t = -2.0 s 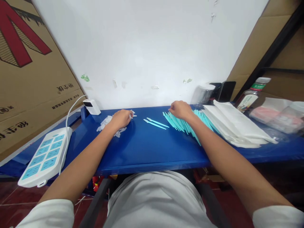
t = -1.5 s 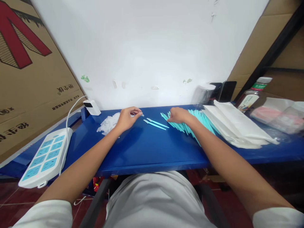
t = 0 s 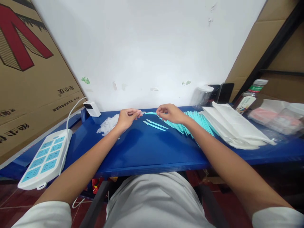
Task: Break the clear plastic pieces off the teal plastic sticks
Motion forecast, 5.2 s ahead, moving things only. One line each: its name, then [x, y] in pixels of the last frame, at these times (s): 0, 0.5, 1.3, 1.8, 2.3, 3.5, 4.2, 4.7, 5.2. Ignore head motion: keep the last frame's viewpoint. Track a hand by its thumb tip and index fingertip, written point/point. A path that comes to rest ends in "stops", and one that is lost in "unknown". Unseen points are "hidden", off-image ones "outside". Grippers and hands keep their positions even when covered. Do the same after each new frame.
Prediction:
teal plastic stick: [155, 113] [153, 114] [158, 118] [159, 124] stops
clear plastic cap: [143, 113] [145, 114] [150, 119] stops
teal plastic stick: hidden hidden hidden hidden [167, 118] [154, 115] stops
clear plastic cap: hidden hidden hidden hidden [133, 118] [142, 115] [144, 115] stops
left hand: [143, 111]/[142, 113] [145, 114]/[144, 115] [131, 117]/[131, 117] [130, 120]/[130, 119] [134, 119]/[132, 120] [144, 114]/[142, 115] [144, 115]/[143, 115] [143, 115]/[143, 115] [145, 116]/[145, 116]
right hand: [158, 115]/[158, 116] [154, 115]/[155, 116] [160, 118]/[160, 119] [164, 121]/[167, 120] [168, 120]/[169, 121] [155, 113]/[157, 118] [155, 114]/[157, 117] [156, 114]/[157, 116] [154, 115]/[155, 118]

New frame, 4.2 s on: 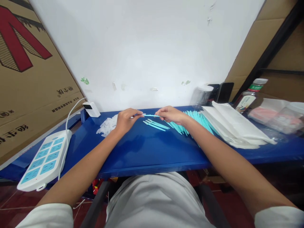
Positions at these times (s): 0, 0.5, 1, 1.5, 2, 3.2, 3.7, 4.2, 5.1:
teal plastic stick: [154, 115] [154, 114] [153, 116] [153, 119] [157, 115] [160, 123] [160, 123] hidden hidden
clear plastic cap: [143, 115] [143, 114] [144, 115] [146, 118] [149, 114] [151, 119] [151, 119] hidden hidden
teal plastic stick: hidden hidden hidden hidden hidden [166, 119] [157, 136] [149, 137] [153, 114]
clear plastic cap: hidden hidden hidden hidden hidden [135, 115] [141, 114] stops
right hand: [155, 114]/[156, 117] [155, 114]/[157, 116] [154, 115]/[155, 118] [151, 118]/[153, 121] [156, 114]/[158, 119] [167, 120]/[167, 122] [157, 116]/[158, 115] [151, 141]/[154, 139] [155, 116]/[157, 118]

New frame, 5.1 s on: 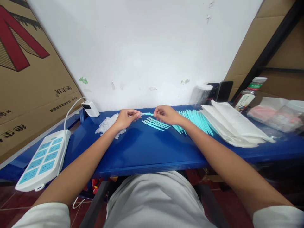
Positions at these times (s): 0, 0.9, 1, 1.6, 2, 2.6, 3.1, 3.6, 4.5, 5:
teal plastic stick: [152, 114] [151, 116] [152, 117] [159, 119] [160, 122] hidden hidden hidden hidden hidden
clear plastic cap: [141, 114] [143, 115] [145, 117] [152, 117] [152, 118] hidden hidden hidden hidden hidden
teal plastic stick: hidden hidden hidden hidden hidden [169, 118] [163, 113] [154, 116] [153, 113] [152, 117]
clear plastic cap: hidden hidden hidden hidden hidden hidden [129, 119] [142, 115] [144, 113] [145, 117]
left hand: [142, 114]/[142, 114] [144, 116]/[143, 116] [144, 117]/[144, 117] [131, 118]/[131, 117] [131, 120]/[131, 120] [128, 122]/[129, 120] [131, 121]/[129, 122] [144, 114]/[142, 115] [144, 116]/[143, 114] [146, 119]/[145, 117]
right hand: [154, 116]/[156, 117] [153, 117]/[155, 118] [152, 118]/[154, 119] [160, 118]/[160, 118] [164, 115]/[167, 116] [169, 119]/[171, 121] [162, 114]/[163, 114] [152, 116]/[154, 119] [154, 114]/[155, 117] [151, 118]/[150, 118]

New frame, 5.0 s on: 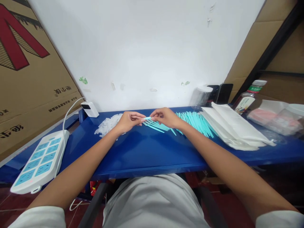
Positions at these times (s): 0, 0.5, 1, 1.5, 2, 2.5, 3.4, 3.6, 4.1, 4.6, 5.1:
teal plastic stick: [152, 118] [152, 119] [160, 121] hidden hidden hidden hidden hidden hidden hidden hidden
clear plastic cap: [145, 118] [146, 119] [152, 118] hidden hidden hidden hidden hidden hidden hidden hidden
teal plastic stick: hidden hidden hidden [171, 128] [167, 118] [153, 115] [152, 114] [152, 114] [152, 113] [152, 118] [159, 121]
clear plastic cap: hidden hidden hidden [133, 119] [134, 118] [142, 113] [141, 114] [142, 114] [142, 114] [145, 117] [152, 118]
left hand: [146, 121]/[146, 118] [144, 119]/[143, 116] [131, 120]/[130, 117] [135, 120]/[134, 121] [137, 119]/[139, 118] [142, 114]/[140, 113] [140, 111]/[140, 114] [140, 111]/[140, 114] [142, 112]/[141, 116] [145, 115]/[144, 118] [128, 117]/[129, 116]
right hand: [151, 119]/[151, 119] [151, 121]/[152, 120] [157, 117]/[157, 118] [167, 126]/[172, 125] [167, 121]/[169, 122] [155, 117]/[155, 119] [155, 116]/[154, 118] [154, 115]/[154, 117] [154, 115]/[154, 117] [151, 118]/[151, 120] [155, 122]/[154, 122]

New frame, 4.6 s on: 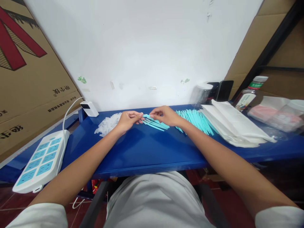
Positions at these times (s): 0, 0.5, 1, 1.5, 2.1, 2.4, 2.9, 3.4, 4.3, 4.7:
teal plastic stick: [151, 117] [158, 120] hidden hidden hidden hidden hidden hidden hidden hidden
clear plastic cap: [144, 116] [151, 117] hidden hidden hidden hidden hidden hidden hidden hidden
teal plastic stick: hidden hidden hidden [172, 117] [154, 113] [153, 114] [153, 114] [153, 113] [152, 116] [159, 120]
clear plastic cap: hidden hidden [128, 116] [134, 112] [143, 115] [144, 114] [144, 114] [144, 114] [145, 115] [151, 117]
left hand: [144, 114]/[143, 117] [127, 116]/[129, 115] [129, 118]/[128, 120] [137, 112]/[136, 113] [143, 116]/[143, 116] [143, 116]/[143, 114] [144, 115]/[143, 113] [143, 115]/[143, 113] [143, 118]/[144, 115] [128, 118]/[128, 116]
right hand: [150, 117]/[150, 119] [154, 121]/[153, 120] [169, 110]/[170, 111] [170, 119]/[174, 118] [154, 114]/[154, 116] [154, 116]/[155, 118] [154, 115]/[155, 117] [155, 115]/[155, 117] [152, 117]/[153, 116] [157, 119]/[157, 118]

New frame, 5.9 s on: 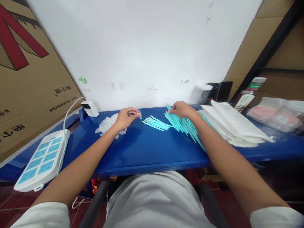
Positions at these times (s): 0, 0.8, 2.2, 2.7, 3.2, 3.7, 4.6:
teal plastic stick: [172, 110] [153, 114] [153, 118] [158, 119] hidden hidden hidden
clear plastic cap: [140, 116] [142, 114] [146, 118] [150, 116] hidden hidden hidden
teal plastic stick: hidden hidden hidden hidden hidden [171, 114] [153, 116]
clear plastic cap: hidden hidden hidden hidden [126, 123] [126, 115] [137, 117]
left hand: [142, 114]/[141, 114] [143, 113]/[141, 114] [147, 120]/[146, 118] [131, 126]/[128, 124] [131, 131]/[130, 127] [137, 119]/[136, 117] [145, 119]/[145, 113]
right hand: [169, 112]/[174, 115] [156, 114]/[156, 118] [153, 119]/[154, 124] [157, 118]/[157, 119] [170, 117]/[174, 117] [171, 116]/[173, 117] [153, 116]/[155, 119]

